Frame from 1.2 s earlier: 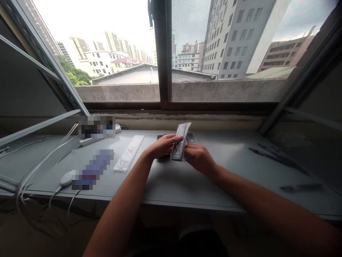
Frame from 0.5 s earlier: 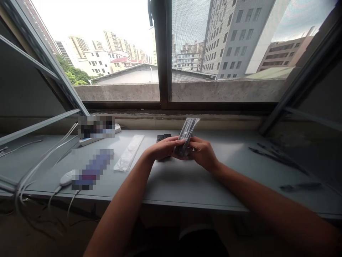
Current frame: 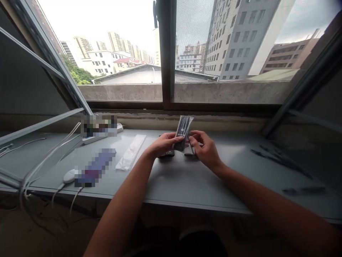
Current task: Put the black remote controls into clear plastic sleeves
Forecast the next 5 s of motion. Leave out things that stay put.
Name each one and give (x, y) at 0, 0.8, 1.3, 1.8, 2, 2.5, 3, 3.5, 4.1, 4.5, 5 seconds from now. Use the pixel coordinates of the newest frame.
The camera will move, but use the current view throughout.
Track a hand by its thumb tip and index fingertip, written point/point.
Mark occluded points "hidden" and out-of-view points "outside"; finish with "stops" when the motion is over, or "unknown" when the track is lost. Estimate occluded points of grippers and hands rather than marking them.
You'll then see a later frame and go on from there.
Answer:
black remote in clear sleeve: (183, 133) (184, 135) (184, 141) (185, 141) (185, 140) (182, 141) (183, 142) (181, 144) stops
left hand: (184, 138)/(187, 139) (183, 138)/(184, 136) (182, 145)/(179, 136) (180, 143)/(177, 141) (180, 144)/(177, 145) (180, 145)/(183, 146) (176, 141)/(178, 138) (155, 133)/(151, 133) (153, 137)/(144, 141) (153, 138)/(146, 139) (153, 137)/(146, 136)
right hand: (190, 138)/(190, 134) (183, 145)/(183, 137) (183, 147)/(183, 146) (186, 144)/(185, 144) (186, 144)/(185, 144) (185, 148)/(182, 143) stops

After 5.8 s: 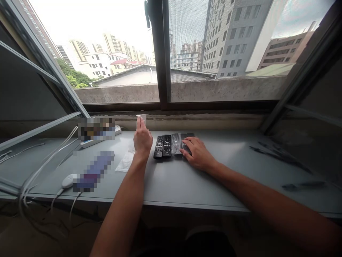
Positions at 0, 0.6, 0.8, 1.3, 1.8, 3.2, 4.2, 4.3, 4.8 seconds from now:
clear plastic sleeve: (140, 128) (173, 132) (170, 131) (169, 134) (165, 134) (163, 132) (162, 132) (163, 132) (169, 135)
left hand: (148, 130)/(143, 117) (172, 135)/(176, 127) (168, 129)/(170, 126) (147, 117)/(160, 118) (176, 136)/(180, 135) (174, 133)/(175, 133) (171, 130)/(171, 130) (172, 131)/(172, 131) (173, 129)/(176, 133)
right hand: (181, 149)/(181, 142) (179, 151)/(179, 136) (181, 147)/(182, 148) (186, 141)/(185, 140) (186, 146)/(179, 141) (183, 147)/(178, 136) (182, 149)/(177, 142) (182, 149)/(177, 139) (180, 153)/(173, 143)

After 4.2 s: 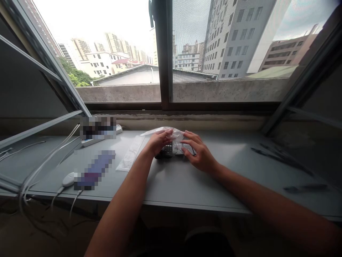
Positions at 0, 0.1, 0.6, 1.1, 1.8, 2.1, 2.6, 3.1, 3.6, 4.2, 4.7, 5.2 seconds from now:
clear plastic sleeve: (165, 131) (165, 131) (171, 135) (166, 133) (164, 134) (165, 136) (165, 138) (163, 137) (167, 132) (154, 129) stops
left hand: (173, 130)/(173, 130) (174, 131)/(173, 131) (175, 129)/(178, 133) (160, 124)/(167, 125) (153, 124)/(159, 122) (148, 124)/(156, 122) (146, 125)/(154, 123) (144, 123)/(153, 124) (165, 126)/(168, 126) (147, 126)/(152, 125) (148, 125)/(156, 125) (148, 125)/(155, 124)
right hand: (184, 149)/(178, 142) (183, 149)/(178, 139) (181, 154)/(174, 143) (181, 155)/(174, 141) (179, 158)/(173, 140) (179, 159)/(172, 142) (179, 160)/(172, 144) (179, 158)/(173, 141) (182, 155)/(176, 142) (178, 161)/(171, 150) (178, 166)/(166, 158) (175, 178)/(164, 163)

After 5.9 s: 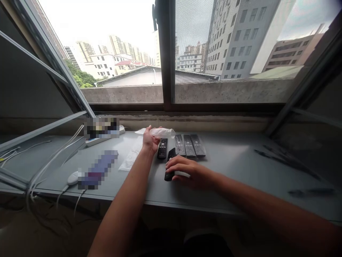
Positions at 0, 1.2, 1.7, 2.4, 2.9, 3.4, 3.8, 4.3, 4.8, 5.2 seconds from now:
black remote control: (170, 164) (185, 147) (185, 148) (188, 149) (186, 148) (191, 153) (192, 151) (191, 152) stops
right hand: (175, 181)/(167, 175) (186, 145)/(180, 146) (186, 143)/(183, 145) (188, 141)/(181, 143) (187, 144)/(181, 143) (188, 142)/(180, 142) (190, 141)/(180, 144) (189, 142)/(178, 145) (186, 145)/(180, 144) (187, 144)/(178, 147)

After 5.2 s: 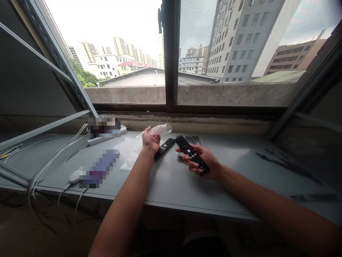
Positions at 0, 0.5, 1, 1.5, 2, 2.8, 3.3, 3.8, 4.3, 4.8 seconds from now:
clear plastic sleeve: (157, 130) (157, 130) (157, 130) (157, 130) (156, 130) (157, 131) (154, 130) (155, 130) (154, 130) (163, 123)
black remote control: (191, 154) (188, 153) (189, 151) (189, 150) (188, 147) (177, 172) (176, 144) (182, 139) (179, 143) (179, 141)
left hand: (151, 126)/(155, 127) (151, 126)/(155, 127) (150, 126)/(154, 127) (151, 126)/(154, 127) (150, 127)/(154, 127) (150, 127)/(154, 128) (151, 127)/(154, 127) (149, 127)/(153, 128) (155, 124)/(157, 125) (177, 131)/(176, 126)
right hand: (189, 146)/(180, 148) (187, 146)/(180, 148) (189, 144)/(182, 145) (189, 143)/(182, 146) (191, 145)/(183, 145) (182, 168)/(177, 163) (182, 154)/(180, 153) (189, 144)/(187, 148) (186, 146)/(186, 152) (185, 148)/(183, 140)

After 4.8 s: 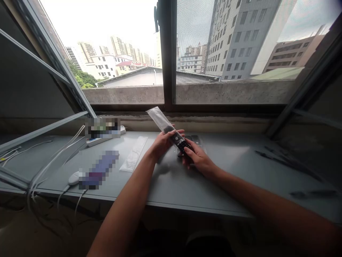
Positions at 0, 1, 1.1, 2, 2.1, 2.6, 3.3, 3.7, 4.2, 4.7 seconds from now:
clear plastic sleeve: (162, 123) (161, 128) (158, 128) (166, 134) (170, 133) (171, 137) (176, 141) (172, 143) (175, 144) (177, 142)
black remote control: (178, 141) (172, 145) (171, 145) (172, 140) (174, 140) (173, 140) (178, 144) (173, 144) (176, 144) (177, 142)
left hand: (176, 131)/(175, 125) (166, 124)/(170, 122) (164, 124)/(167, 122) (168, 124)/(171, 125) (174, 125)/(176, 128) (174, 127)/(176, 127) (179, 129)/(180, 131) (167, 127)/(171, 126) stops
right hand: (184, 148)/(182, 139) (178, 157)/(179, 159) (177, 158)/(179, 161) (178, 155)/(179, 151) (179, 155)/(180, 146) (180, 154)/(183, 158) (179, 153)/(180, 152) (178, 153)/(184, 163) (177, 155)/(181, 161) (180, 151)/(181, 161)

